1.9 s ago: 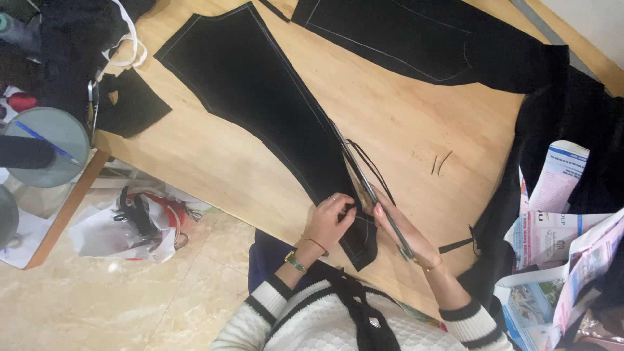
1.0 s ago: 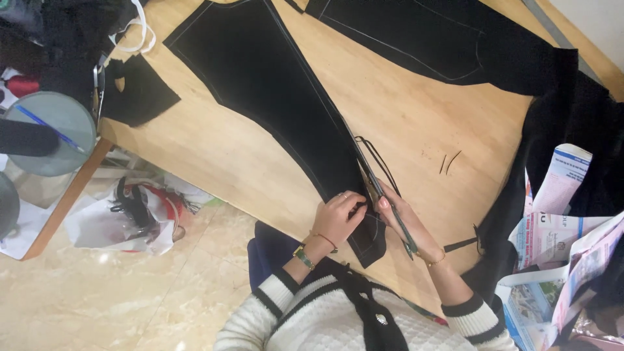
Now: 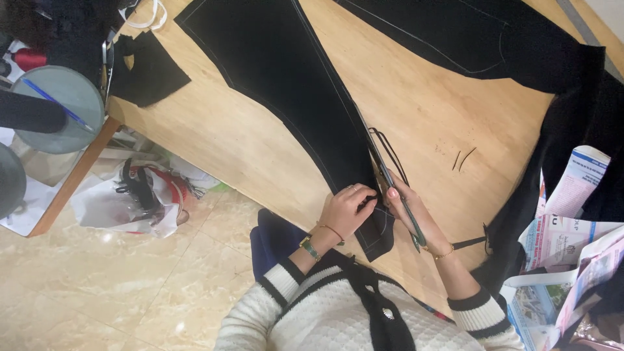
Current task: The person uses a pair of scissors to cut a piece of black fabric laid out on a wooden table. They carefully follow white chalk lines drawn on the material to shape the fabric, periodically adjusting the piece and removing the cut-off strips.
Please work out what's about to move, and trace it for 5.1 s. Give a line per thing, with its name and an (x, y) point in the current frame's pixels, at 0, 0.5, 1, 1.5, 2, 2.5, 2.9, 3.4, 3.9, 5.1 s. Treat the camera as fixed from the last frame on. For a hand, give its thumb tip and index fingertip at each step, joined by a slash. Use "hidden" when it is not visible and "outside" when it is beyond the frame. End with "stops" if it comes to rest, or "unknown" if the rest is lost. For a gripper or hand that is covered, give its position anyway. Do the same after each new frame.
large tailor's scissors: (387, 176) (387, 174) (379, 164) (380, 160) (373, 150) (369, 139) (366, 133) (359, 123) (358, 123) (351, 109)
right hand: (389, 186)/(380, 167) (390, 185)/(380, 170) (376, 173)/(373, 156) (381, 168)/(373, 156) (369, 151)/(364, 139) (365, 144)/(361, 132) (366, 137)/(360, 128) (358, 128)/(352, 119) (358, 129)/(350, 124) (346, 113)/(348, 108)

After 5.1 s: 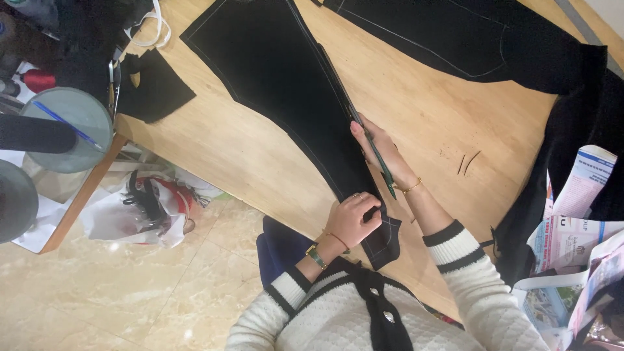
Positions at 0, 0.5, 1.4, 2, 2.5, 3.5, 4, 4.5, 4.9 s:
large tailor's scissors: (355, 116) (351, 109) (450, 164) (493, 207) (473, 216) (488, 210) (483, 211) (497, 239) (466, 315)
tapered black fabric panel with chalk outline: (301, 102) (301, 102) (306, 108) (316, 108) (329, 118) (331, 119) (331, 119) (339, 120) (338, 118)
long thin black fabric strip: hidden hidden (411, 133) (461, 156) (461, 150) stops
left hand: (379, 213)/(380, 207) (379, 213)/(380, 208) (390, 214)/(389, 207) (401, 239)/(402, 215) (419, 240)/(410, 207) (341, 198)/(334, 184) (295, 153)/(292, 133) (408, 260)/(415, 252) (420, 236)/(425, 226)
right hand: (350, 120)/(352, 114) (346, 112)/(349, 106) (436, 169)/(453, 153) (478, 224)/(496, 205) (463, 237)/(475, 207) (477, 243)/(503, 217) (472, 239)/(498, 219) (476, 268)/(501, 253) (460, 349)/(453, 317)

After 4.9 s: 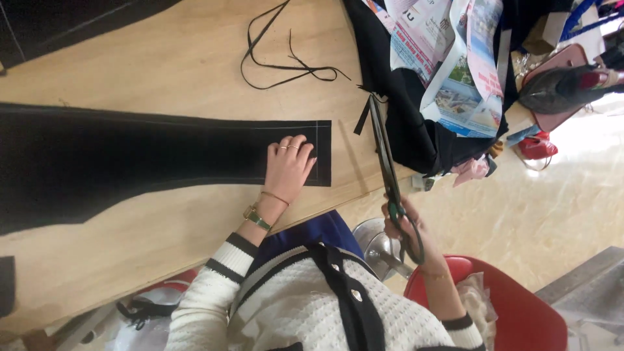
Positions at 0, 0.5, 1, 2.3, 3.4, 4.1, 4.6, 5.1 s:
large tailor's scissors: (391, 185) (361, 221) (347, 237) (329, 196) (365, 206) (350, 94) (333, 97) (315, 106)
tapered black fabric panel with chalk outline: (141, 153) (145, 150) (154, 147) (144, 146) (145, 147) (127, 158) (126, 170) (109, 165)
left hand: (315, 158)/(312, 147) (314, 176)/(313, 166) (328, 185)/(324, 170) (314, 167)/(313, 164) (326, 177)/(322, 168) (246, 191)/(243, 185) (207, 212)/(206, 207) (21, 205)/outside
right hand: (401, 218)/(387, 193) (371, 251)/(352, 225) (358, 268)/(342, 238) (325, 210)/(329, 197) (362, 229)/(354, 216) (352, 127)/(365, 89) (340, 130)/(353, 91) (281, 153)/(282, 123)

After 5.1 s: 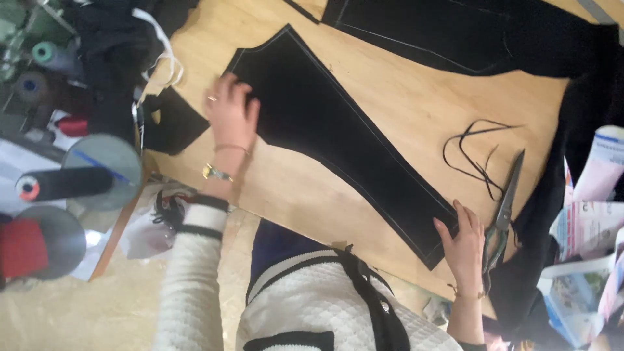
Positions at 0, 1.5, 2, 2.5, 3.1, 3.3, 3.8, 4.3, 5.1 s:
tapered black fabric panel with chalk outline: (327, 127) (317, 139) (331, 131) (337, 140) (331, 138) (331, 136) (328, 134) (330, 129) (335, 131)
left hand: (255, 102)/(249, 92) (360, 244)/(369, 244) (450, 246)/(451, 248) (358, 158)/(349, 149) (312, 90)/(301, 81) (320, 82)/(313, 73) (295, 50)/(285, 41) (301, 38)/(295, 29) (281, 27)/(283, 25)
right hand: (439, 221)/(455, 202) (327, 37)/(297, 3) (470, 217)/(481, 195) (488, 265)/(505, 240) (488, 267)/(504, 245) (486, 266)/(504, 243) (480, 264)/(508, 236) (483, 261)/(512, 232) (485, 263)/(515, 232)

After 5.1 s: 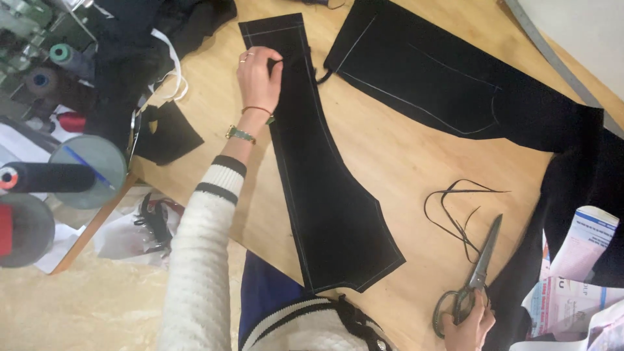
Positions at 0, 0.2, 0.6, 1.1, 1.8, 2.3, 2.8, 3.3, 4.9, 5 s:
large tailor's scissors: (478, 277) (477, 280) (477, 294) (458, 219) (422, 68) (433, 188) (474, 272) (450, 292) (424, 284) (413, 280)
short wider black fabric strip: (321, 79) (321, 79) (322, 79) (315, 66) (315, 66) (354, 75) (370, 80) (370, 80) hidden hidden
left hand: (277, 62)/(279, 60) (277, 86)/(276, 75) (317, 80)/(313, 74) (300, 66)/(299, 65) (292, 79)/(286, 72) (371, 84)/(370, 64) (346, 226)/(341, 208) (339, 229)/(330, 216) (356, 216)/(355, 212) (354, 216)/(350, 213)
right hand: (447, 320)/(479, 292) (450, 319)/(484, 294) (460, 310)/(481, 301) (450, 252)/(465, 226) (412, 94)/(425, 66) (424, 204)/(426, 183) (488, 310)/(451, 276) (477, 327)/(427, 282) (438, 298)/(412, 288) (427, 290)/(400, 283)

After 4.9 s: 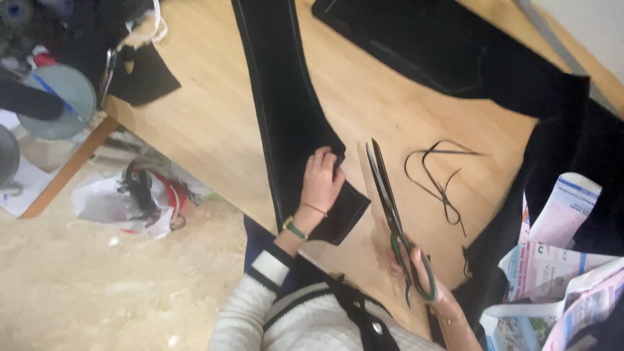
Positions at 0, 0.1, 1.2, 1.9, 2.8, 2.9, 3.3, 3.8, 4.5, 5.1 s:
large tailor's scissors: (396, 229) (384, 220) (348, 175) (344, 169) (350, 174) (347, 176) (343, 172) (333, 167) (332, 168) (321, 152)
tapered black fabric panel with chalk outline: (294, 115) (291, 116) (284, 106) (285, 106) (286, 101) (284, 103) (282, 104) (278, 101) (273, 101) (271, 99)
left hand: (335, 171)/(333, 166) (332, 171)/(328, 167) (327, 174)/(325, 168) (327, 172)/(325, 169) (325, 173)/(323, 169) (324, 173)/(323, 169) (322, 173)/(321, 169) (318, 174)/(321, 166) (311, 172)/(317, 154) (310, 173)/(315, 146)
right hand: (411, 248)/(387, 242) (399, 237)/(374, 234) (347, 179)/(344, 167) (332, 168)/(341, 153) (346, 177)/(345, 165) (346, 178)/(343, 167) (345, 179)/(339, 170) (334, 173)/(329, 167) (336, 172)/(327, 176) (318, 153)/(318, 151)

